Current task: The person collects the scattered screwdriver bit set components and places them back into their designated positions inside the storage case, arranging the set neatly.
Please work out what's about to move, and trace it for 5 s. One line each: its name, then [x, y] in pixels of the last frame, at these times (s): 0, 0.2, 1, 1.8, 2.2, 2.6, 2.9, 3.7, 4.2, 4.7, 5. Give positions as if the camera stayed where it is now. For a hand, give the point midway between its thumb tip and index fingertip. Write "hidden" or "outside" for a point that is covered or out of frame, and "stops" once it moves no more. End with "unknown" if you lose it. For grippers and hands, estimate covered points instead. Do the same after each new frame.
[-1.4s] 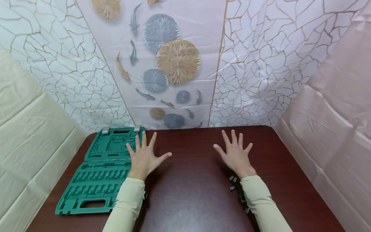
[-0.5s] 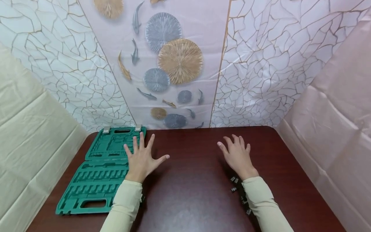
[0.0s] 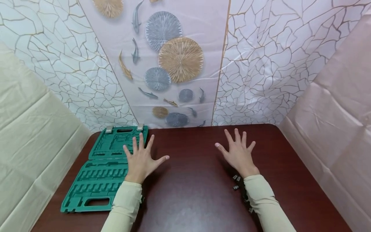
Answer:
green plastic tool case: [109, 164] [109, 164] [109, 164] [112, 165] [117, 166] [122, 166] [128, 166] [132, 167] [137, 168] [141, 170] [146, 171]
right hand: [224, 136] [225, 137] [226, 143] [206, 162] [187, 173] [174, 179] [171, 178] [167, 179] [171, 184] [177, 187] [182, 189]

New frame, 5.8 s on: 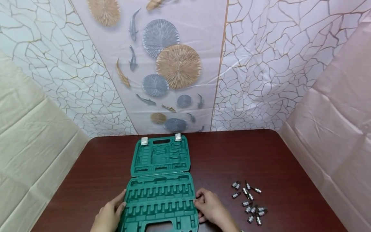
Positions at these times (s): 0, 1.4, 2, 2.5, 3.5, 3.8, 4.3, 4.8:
green plastic tool case: [161, 179] [190, 175] [193, 172] stops
left hand: [131, 197] [162, 200] [167, 195] [167, 194] [165, 200] stops
right hand: [197, 200] [228, 199] [231, 195] [230, 192] [251, 180] [251, 188] [251, 195] [249, 199]

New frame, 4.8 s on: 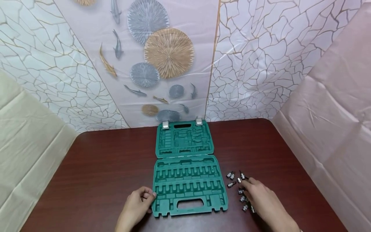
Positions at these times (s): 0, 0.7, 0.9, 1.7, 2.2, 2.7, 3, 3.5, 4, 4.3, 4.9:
chrome socket with black bit: hidden hidden hidden [234, 173] [225, 174] [220, 168] [213, 169] [210, 169] stops
right hand: [243, 190] [247, 187] [243, 183] [234, 173] [225, 172] [220, 167] [214, 167] [210, 169] stops

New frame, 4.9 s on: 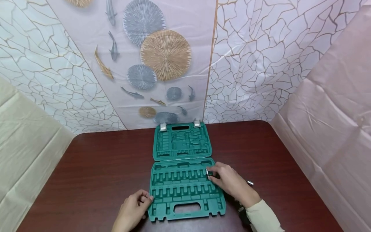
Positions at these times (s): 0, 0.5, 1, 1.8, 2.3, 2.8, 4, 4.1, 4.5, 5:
chrome socket with black bit: [251, 216] [251, 216] [251, 216] [251, 216] [251, 216] [248, 217] [245, 209] stops
right hand: [210, 172] [210, 173] [209, 174] [235, 171] [248, 194] [252, 217] [245, 210] stops

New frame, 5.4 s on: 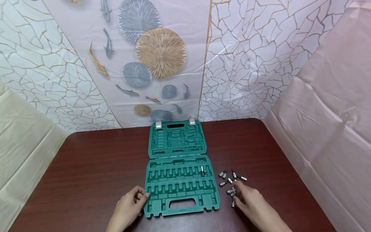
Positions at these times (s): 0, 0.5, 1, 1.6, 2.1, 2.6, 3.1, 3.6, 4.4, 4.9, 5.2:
chrome socket with black bit: [234, 191] [222, 185] [214, 181] [205, 182] stops
right hand: [235, 192] [223, 185] [215, 180] [208, 181] [207, 181] [208, 180] [212, 179] [208, 179] [207, 180] [221, 175] [234, 184]

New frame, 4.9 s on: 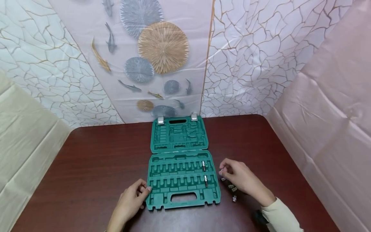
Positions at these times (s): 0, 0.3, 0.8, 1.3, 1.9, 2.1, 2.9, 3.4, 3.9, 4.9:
chrome socket with black bit: [234, 198] [234, 198] [234, 198] [233, 199] [231, 189] [230, 185] [217, 181] [207, 179] [201, 182] [199, 181]
right hand: [222, 171] [235, 180] [237, 197] [234, 198] [230, 186] [230, 185] [219, 181] [209, 179] [201, 182] [200, 181]

